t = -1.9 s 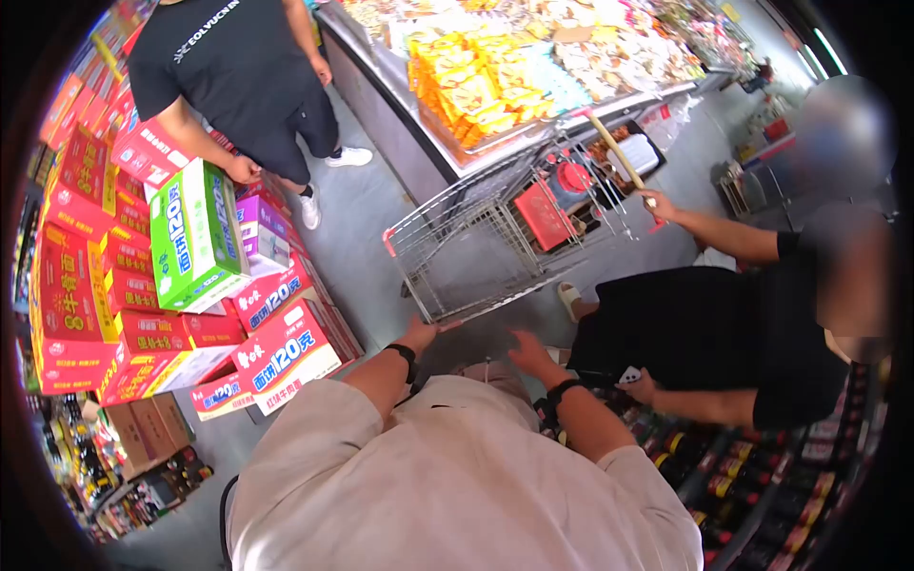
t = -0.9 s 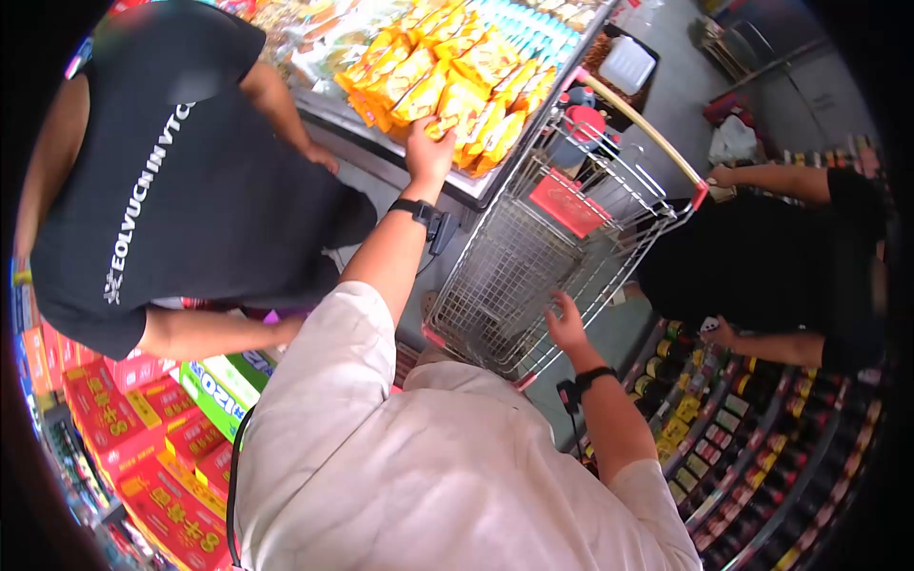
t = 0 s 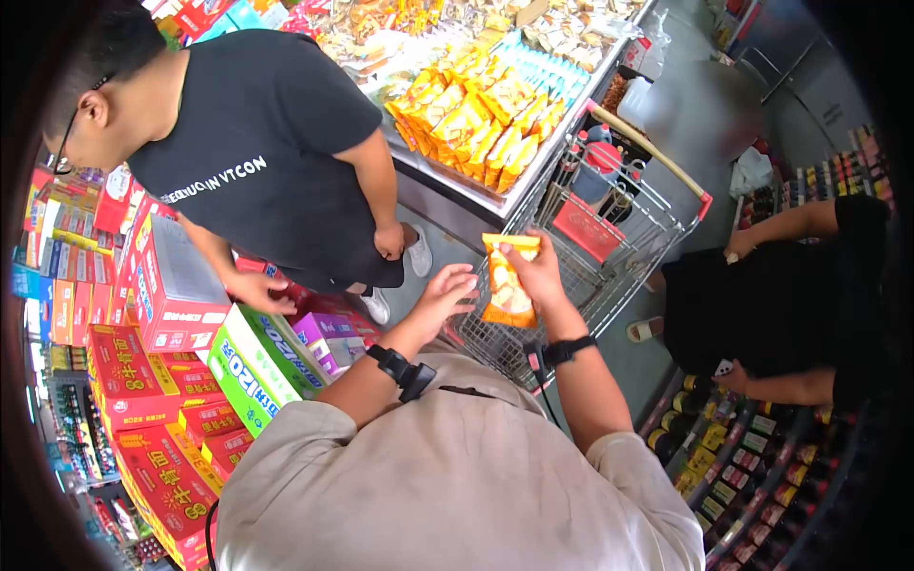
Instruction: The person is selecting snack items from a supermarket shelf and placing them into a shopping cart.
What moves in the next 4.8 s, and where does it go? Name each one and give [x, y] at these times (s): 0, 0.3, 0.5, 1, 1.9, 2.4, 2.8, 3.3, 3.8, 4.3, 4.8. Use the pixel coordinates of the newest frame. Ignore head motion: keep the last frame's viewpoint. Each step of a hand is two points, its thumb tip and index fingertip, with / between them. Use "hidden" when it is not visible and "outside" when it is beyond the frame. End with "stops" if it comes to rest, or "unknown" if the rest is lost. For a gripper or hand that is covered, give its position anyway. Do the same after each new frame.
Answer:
orange snack bag: [510, 280] [520, 310] [506, 310] [491, 282] [402, 132] [382, 66] [449, 79] [426, 56] [391, 76] [405, 80] [411, 84]
bunch of orange snack bags: hidden hidden hidden hidden [495, 141] [495, 141] [495, 141] [495, 141] [475, 132] [464, 117] [460, 118]
left hand: [473, 277]/[474, 269] [525, 273]/[531, 278] [520, 275]/[526, 285] [500, 249]/[507, 262] [404, 126]/[419, 126] [381, 53]/[401, 59] [458, 64]/[469, 72] [426, 41]/[438, 47] [398, 63]/[404, 72] [415, 68]/[421, 79] [417, 64]/[430, 77]
right hand: [503, 244]/[520, 231] [528, 278]/[547, 262] [519, 290]/[541, 277] [488, 285]/[501, 282] [395, 137]/[411, 130] [503, 127]/[546, 124] [504, 138]/[536, 123] [501, 112]/[529, 105] [453, 108]/[493, 105] [456, 85]/[475, 93] [445, 81]/[464, 98]

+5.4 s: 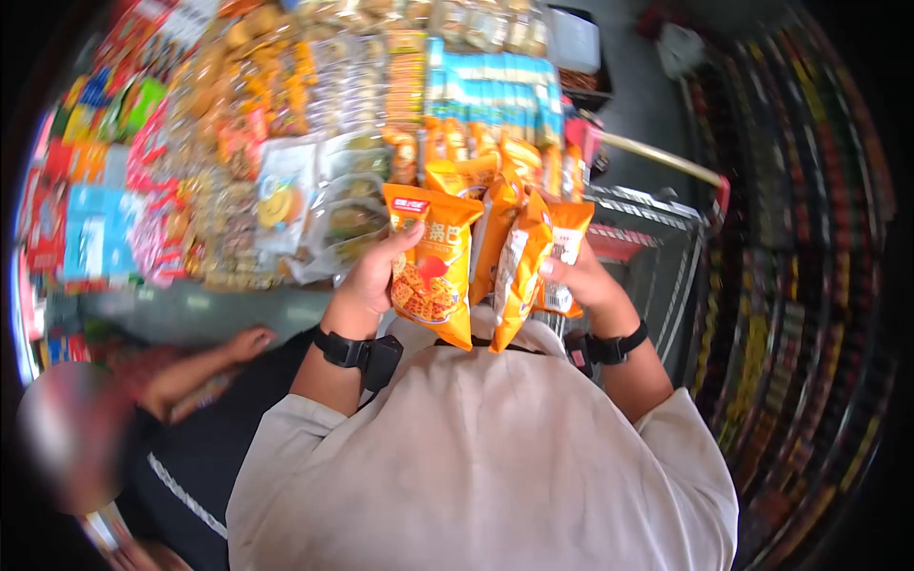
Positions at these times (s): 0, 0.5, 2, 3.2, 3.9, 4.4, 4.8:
orange snack bag: [430, 263] [540, 253] [350, 310] [391, 299] [310, 368] [334, 312] [354, 307]
bunch of orange snack bags: [521, 257] [605, 271] [464, 248] [503, 238] [363, 273] [405, 239] [432, 241]
left hand: [399, 228]/[425, 215] [562, 211]/[578, 239] [322, 256]/[346, 234] [382, 271]/[393, 228] [266, 337]/[279, 302] [313, 280]/[330, 257] [330, 270]/[352, 256]
right hand: [527, 251]/[512, 190] [645, 282]/[619, 256] [431, 235]/[433, 221] [480, 239]/[476, 214] [327, 272]/[331, 267] [371, 236]/[373, 229] [401, 234]/[399, 226]

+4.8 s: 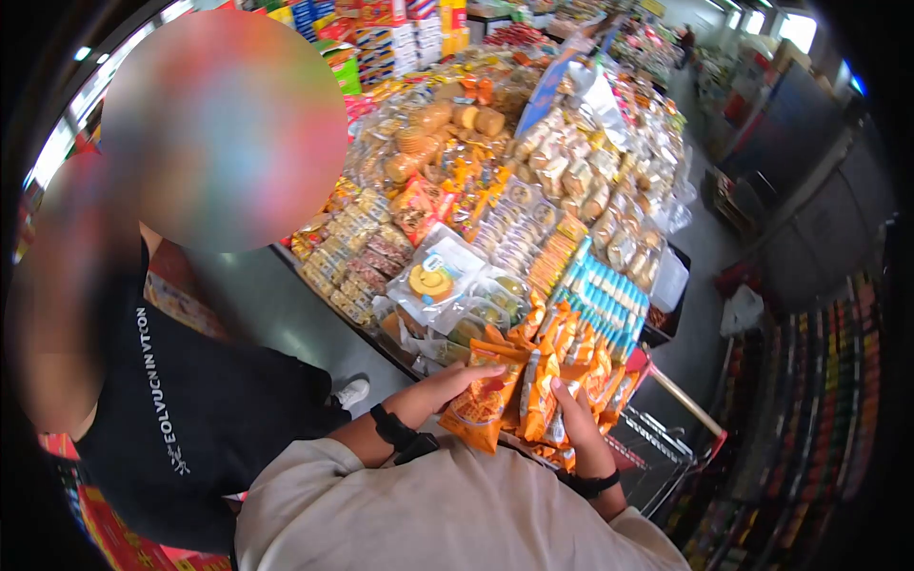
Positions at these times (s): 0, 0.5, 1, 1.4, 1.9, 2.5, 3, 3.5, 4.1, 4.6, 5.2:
orange snack bag: [484, 395] [473, 397] [475, 396] [480, 394] [485, 382] [534, 393] [607, 477] [604, 500] [572, 479] [591, 464] [591, 464]
bunch of orange snack bags: [540, 388] [532, 395] [536, 393] [537, 395] [539, 393] [569, 427] [612, 504] [593, 518] [559, 495] [574, 471] [574, 471]
bunch of orange snack bags: hidden hidden hidden hidden [567, 349] [567, 349] [567, 349] [567, 349] [567, 349] [567, 349] [546, 348]
left hand: [495, 364]/[502, 364] [492, 366]/[497, 367] [495, 369]/[504, 366] [495, 361]/[505, 363] [502, 348]/[507, 360] [572, 377]/[564, 395] [634, 465]/[629, 463] [621, 500]/[614, 498] [589, 482]/[583, 476] [618, 511]/[620, 505] [549, 328]/[538, 301]
right hand: [548, 375]/[539, 367] [546, 377]/[535, 371] [548, 381]/[539, 373] [549, 376]/[542, 370] [557, 370]/[548, 364] [617, 431]/[603, 418] [643, 507]/[640, 479] [612, 516]/[602, 508] [579, 492]/[569, 488] [577, 495]/[576, 493] [591, 365]/[607, 358]

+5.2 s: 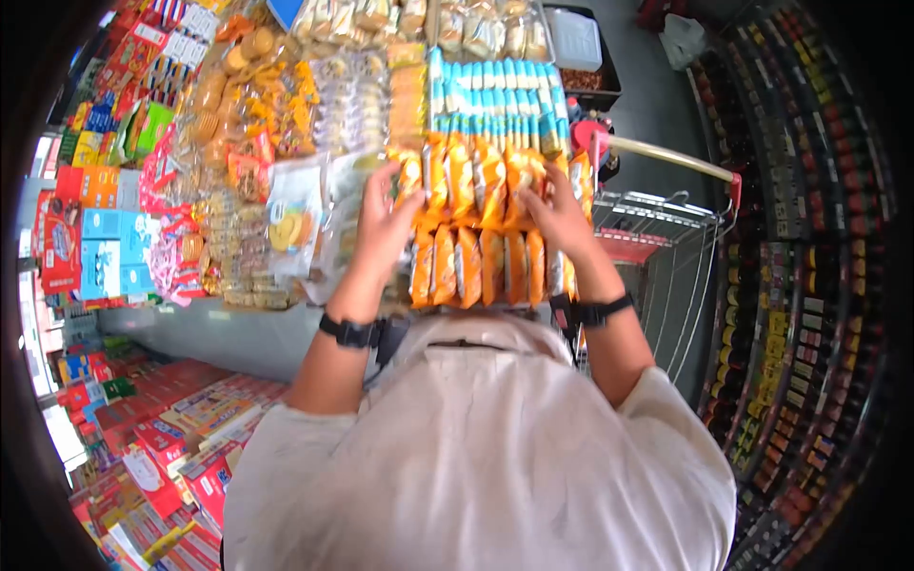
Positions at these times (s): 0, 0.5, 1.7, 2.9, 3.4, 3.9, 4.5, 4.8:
bunch of orange snack bags: [468, 181] [474, 163] [482, 162] [528, 196] [663, 321] [612, 327] [590, 325] [590, 325]
left hand: [424, 171]/[399, 148] [444, 159]/[407, 132] [448, 144]/[434, 133] [528, 188]/[493, 143] [686, 312]/[669, 285] [628, 305]/[611, 306] [588, 263]/[590, 266] [427, 210]/[441, 206]
right hand: [520, 175]/[541, 153] [493, 162]/[531, 144] [509, 171]/[508, 168] [543, 264]/[577, 192] [661, 346]/[667, 319] [621, 324]/[610, 322] [646, 264]/[643, 257] [544, 188]/[585, 155]

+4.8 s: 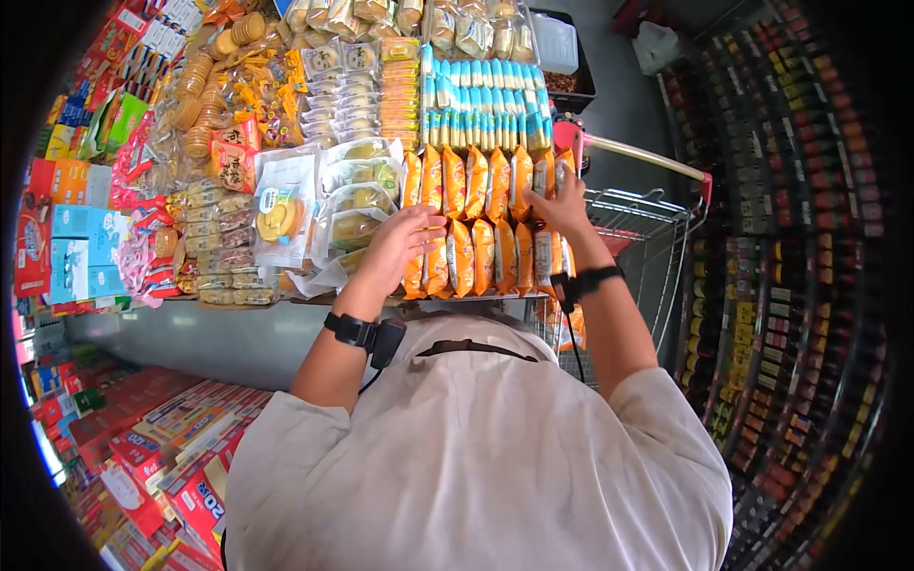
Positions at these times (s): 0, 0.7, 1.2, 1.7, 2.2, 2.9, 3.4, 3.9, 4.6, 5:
bunch of orange snack bags: [523, 183] [523, 183] [523, 183] [525, 185] [533, 185] [550, 185] [634, 220] [615, 314] [616, 287] hidden
left hand: [425, 212]/[437, 209] [408, 221]/[420, 216] [430, 206]/[441, 201] [444, 215]/[454, 211] [503, 194]/[506, 189] [542, 193]/[521, 175] [623, 252]/[622, 206] [618, 325]/[604, 312] [518, 233]/[517, 225] [467, 269]/[461, 235]
right hand: [531, 192]/[568, 162] [514, 182]/[557, 158] [520, 191]/[549, 162] [523, 189]/[555, 168] [552, 179]/[566, 156] [572, 183]/[564, 168] [663, 238]/[653, 204] [635, 318]/[619, 310] [581, 248]/[591, 232] [525, 272]/[542, 222]

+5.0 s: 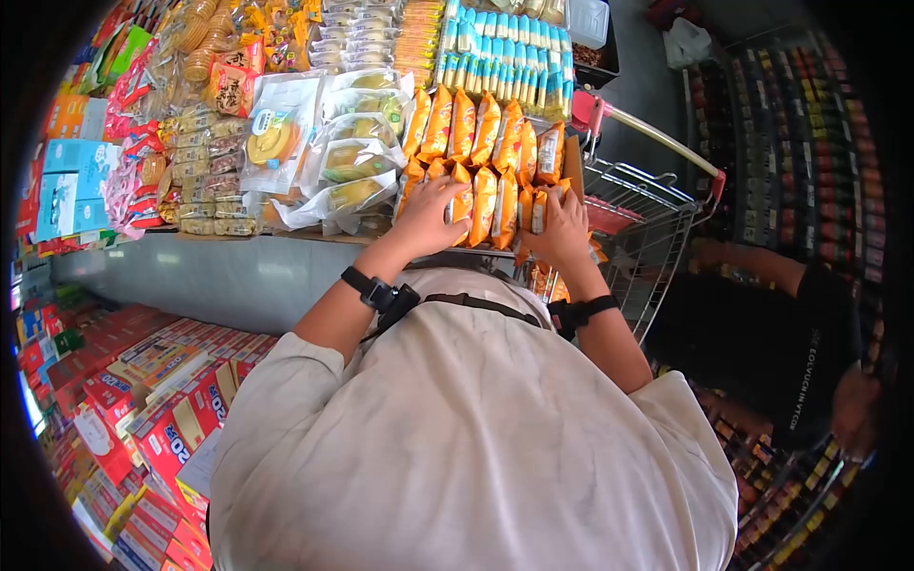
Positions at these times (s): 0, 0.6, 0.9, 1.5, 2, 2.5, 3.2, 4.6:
bunch of orange snack bags: [497, 206] [500, 209] [502, 210] [505, 210] [504, 201] [594, 262] [581, 247] hidden
left hand: [466, 216]/[464, 180] [495, 197]/[455, 158] [496, 192]/[459, 155] [501, 174]/[514, 185] [507, 173]/[520, 179] [648, 255]/[640, 252] [640, 219]/[632, 213] [629, 281]/[635, 239]
right hand: [525, 229]/[551, 180] [529, 209]/[554, 191] [547, 203]/[559, 198] [564, 185]/[581, 172] [585, 171]/[560, 164] [665, 276]/[642, 261] [603, 260]/[598, 257] [634, 266]/[627, 248]

